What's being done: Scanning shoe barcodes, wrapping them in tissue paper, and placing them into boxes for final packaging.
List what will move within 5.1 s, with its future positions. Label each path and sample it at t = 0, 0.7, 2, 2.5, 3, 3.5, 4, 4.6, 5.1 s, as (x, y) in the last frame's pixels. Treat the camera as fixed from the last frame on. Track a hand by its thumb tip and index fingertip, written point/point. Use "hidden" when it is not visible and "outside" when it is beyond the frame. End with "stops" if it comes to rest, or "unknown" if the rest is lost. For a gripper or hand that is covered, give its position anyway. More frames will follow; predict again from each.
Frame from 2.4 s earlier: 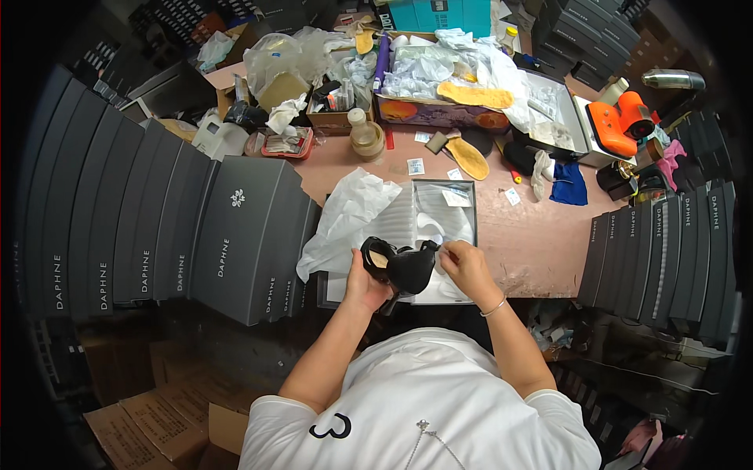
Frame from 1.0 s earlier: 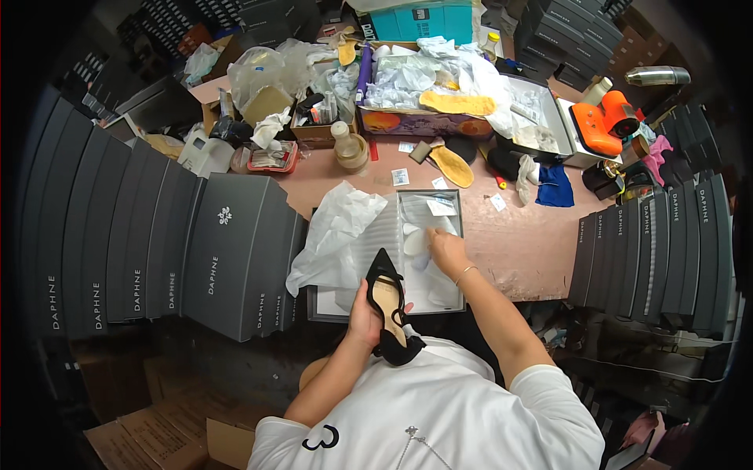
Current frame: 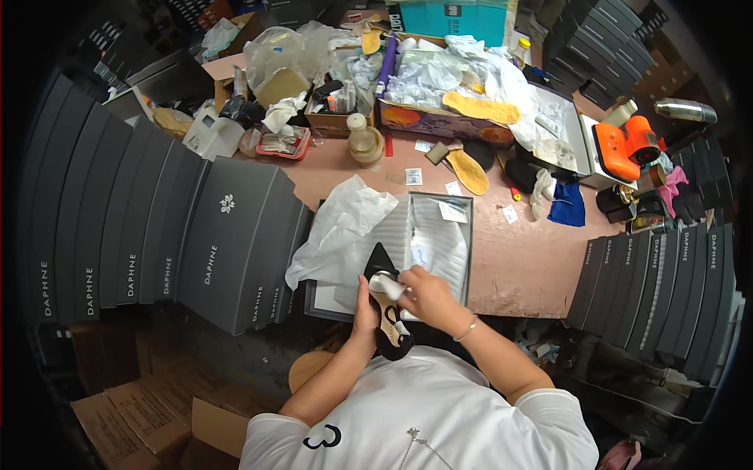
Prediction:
black pointed high-heel shoe: (386, 302) (382, 295) (355, 279) (373, 276) (423, 288) (440, 197) (423, 191) (382, 226) (356, 252)
black insole: (521, 174) (521, 174) (521, 174) (521, 174) (521, 174) (521, 167) (500, 170) (455, 273) (436, 310)
crumpled stuffing paper: (421, 255) (400, 288) hidden hidden hidden hidden hidden hidden hidden
left hand: (366, 278)/(388, 281) (371, 279)/(381, 280) (364, 255)/(392, 246) (385, 253)/(413, 241) (424, 288)/(428, 278) (443, 206)/(443, 197) (435, 209)/(432, 195) (396, 241)/(398, 213) (361, 258)/(370, 230)
right hand: (401, 288)/(404, 275) (398, 293)/(403, 275) (398, 336)/(399, 323) (392, 346)/(404, 328) (477, 278)/(474, 260) (524, 184)/(527, 175) (500, 182)/(497, 165) (445, 285)/(451, 267) (429, 308)/(431, 280)

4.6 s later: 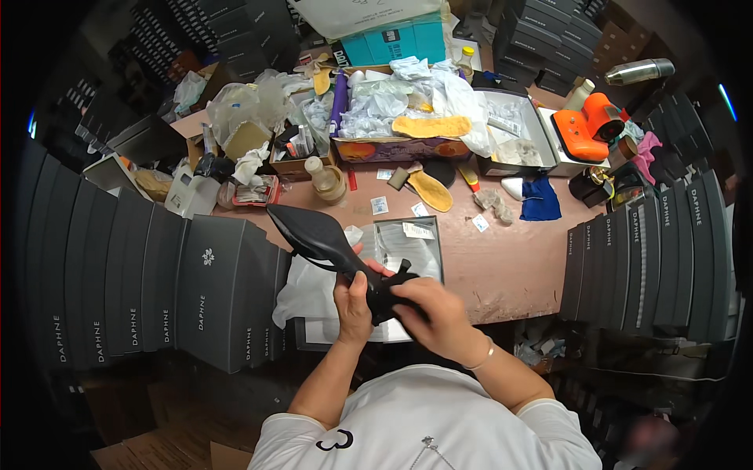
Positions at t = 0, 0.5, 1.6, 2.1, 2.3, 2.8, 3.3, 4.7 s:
black pointed high-heel shoe: (341, 258) (320, 290) (367, 277) (394, 253) (422, 250) (502, 237) (503, 245) (503, 245)
black pointed high-heel shoe: hidden hidden hidden hidden hidden hidden (419, 255) (372, 288)
white tissue shoe bag: hidden hidden hidden hidden hidden hidden (439, 270) (365, 280)
ribbed white foam sheet: (398, 253) (398, 253) (398, 253) (398, 253) (398, 253) (398, 253) (416, 266) (444, 284)
black insole: (400, 294) (394, 329) (408, 324) (466, 214) (491, 228) (491, 228) (491, 228) hidden
white barcode tag: (418, 231) (418, 231) (418, 231) (418, 231) (418, 231) (422, 232) (404, 289) hidden
left hand: (355, 271)/(357, 244) (327, 290)/(335, 264) (346, 289)/(373, 274) (373, 273)/(397, 264) (397, 271)/(424, 266) (409, 242)/(411, 228) (399, 298)/(400, 292) (363, 283)/(373, 273)
right hand: (408, 304)/(408, 288) (402, 328)/(397, 302) (402, 324)/(400, 288) (430, 275)/(424, 270) (428, 320)/(418, 314) (471, 277)/(474, 260) (474, 281)/(473, 277) (409, 320)/(398, 304)

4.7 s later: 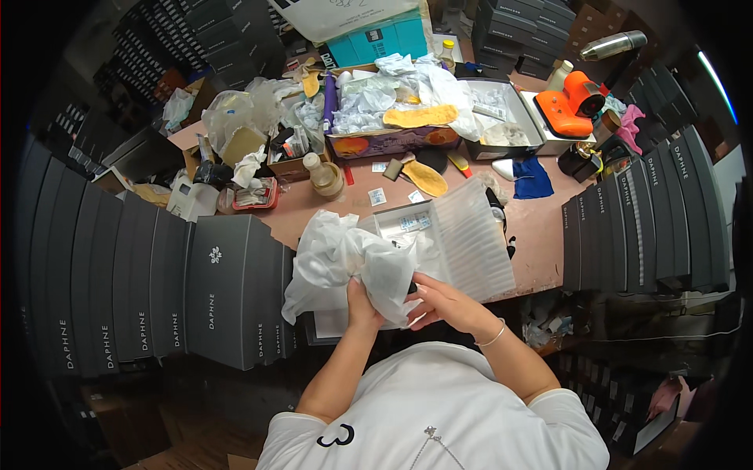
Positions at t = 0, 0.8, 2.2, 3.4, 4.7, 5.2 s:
black pointed high-heel shoe: (379, 273) (416, 258) (391, 312) (378, 311) (378, 331) (389, 329)
white tissue shoe bag: (371, 268) (358, 250) (428, 243) stops
white toe-shaping insert: hidden hidden (381, 290) (369, 289) (402, 266) (402, 266)
crumpled stuffing paper: hidden hidden (384, 293) (391, 234) stops
left hand: (369, 268)/(378, 258) (264, 231)/(286, 222) (362, 296)/(392, 292) (344, 297)/(373, 288) (342, 277)/(345, 275) (369, 280)/(374, 270)
right hand: (419, 295)/(405, 283) (451, 268)/(454, 239) (390, 296)/(383, 275) (380, 297)/(381, 291) (341, 323)/(356, 326) (379, 360)/(382, 338)

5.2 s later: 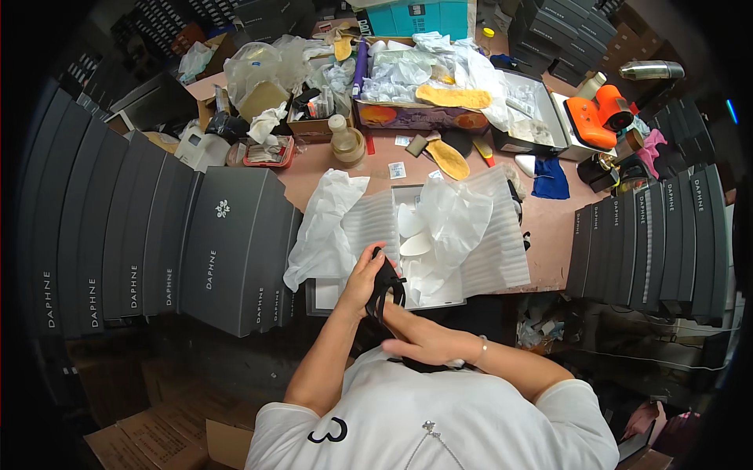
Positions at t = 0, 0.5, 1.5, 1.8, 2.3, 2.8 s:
black pointed high-heel shoe: (394, 308) (395, 315) (386, 307) (378, 293) (375, 294) (378, 276)
white toe-shaping insert: (415, 244) (415, 244) (379, 294) (372, 278) (370, 275) (372, 261)
crumpled stuffing paper: (408, 211) (408, 211) (408, 211) (408, 211) (407, 208) (374, 267)
left hand: (380, 255)/(385, 246) (381, 261)/(383, 250) (378, 297)/(389, 297) (358, 279)/(384, 284) (360, 280)/(379, 285) (360, 270)/(381, 270)
right hand: (384, 339)/(388, 317) (393, 342)/(380, 320) (402, 241)/(406, 229) (408, 242)/(410, 233) (411, 226)/(401, 214) (384, 282)/(387, 263)

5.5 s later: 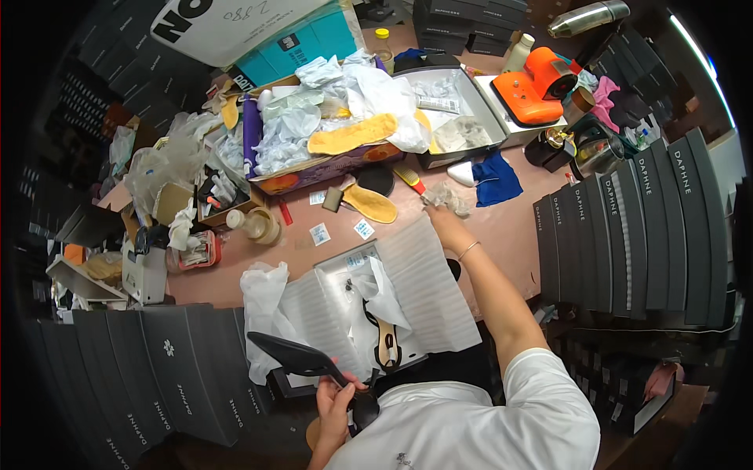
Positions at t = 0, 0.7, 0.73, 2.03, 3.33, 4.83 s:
black pointed high-heel shoe: (320, 370) (318, 292) (319, 293) (289, 353) (335, 343) (311, 358)
black insole: (375, 179) (377, 179) (376, 178) (342, 377) (455, 265) (455, 265)
left hand: (352, 386)/(336, 360) (330, 295)/(332, 274) (328, 297)/(330, 275) (288, 354)/(303, 326) (313, 327)/(346, 314) (313, 377)/(330, 364)
right hand: (432, 226)/(428, 213) (390, 186)/(381, 171) (388, 184)/(380, 169) (365, 384)/(344, 381) (458, 234)/(463, 215) (380, 406)/(355, 383)

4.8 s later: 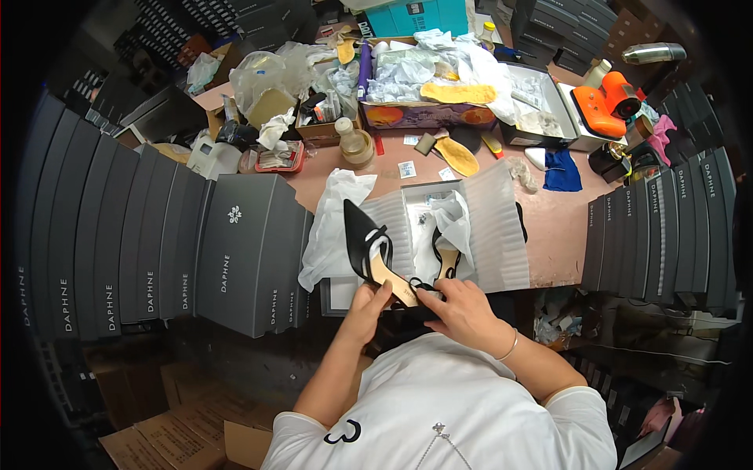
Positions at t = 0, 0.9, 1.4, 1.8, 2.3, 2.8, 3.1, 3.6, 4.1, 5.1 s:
black pointed high-heel shoe: (446, 253) (446, 253) (446, 253) (446, 253) (446, 253) (446, 253) (446, 253) (446, 253) (446, 253) (438, 279)
black pointed high-heel shoe: (382, 261) (387, 261) (453, 251) (477, 228) (422, 278) (389, 264) (393, 246) (371, 233) (509, 279) (587, 257)
white tissue shoe bag: (332, 226) (332, 226) (332, 226) (337, 227) (366, 219) (357, 237) (383, 250) (384, 248) (504, 278) (564, 258)
left hand: (378, 280)/(394, 277) (383, 265)/(388, 258) (348, 162)/(337, 158) (319, 191)/(306, 199) (353, 255)/(361, 232) (358, 297)/(360, 278) (413, 334)/(424, 322) (356, 272)/(365, 259) (434, 295)/(426, 262) (447, 263)/(440, 244)
right hand: (431, 330)/(420, 293) (410, 343)/(407, 292) (498, 285)/(470, 269) (527, 246)/(502, 239) (486, 283)/(453, 283) (404, 270)/(392, 260) (386, 263)/(376, 245) (389, 285)/(381, 254) (521, 275)/(508, 260) (546, 284)/(549, 266)

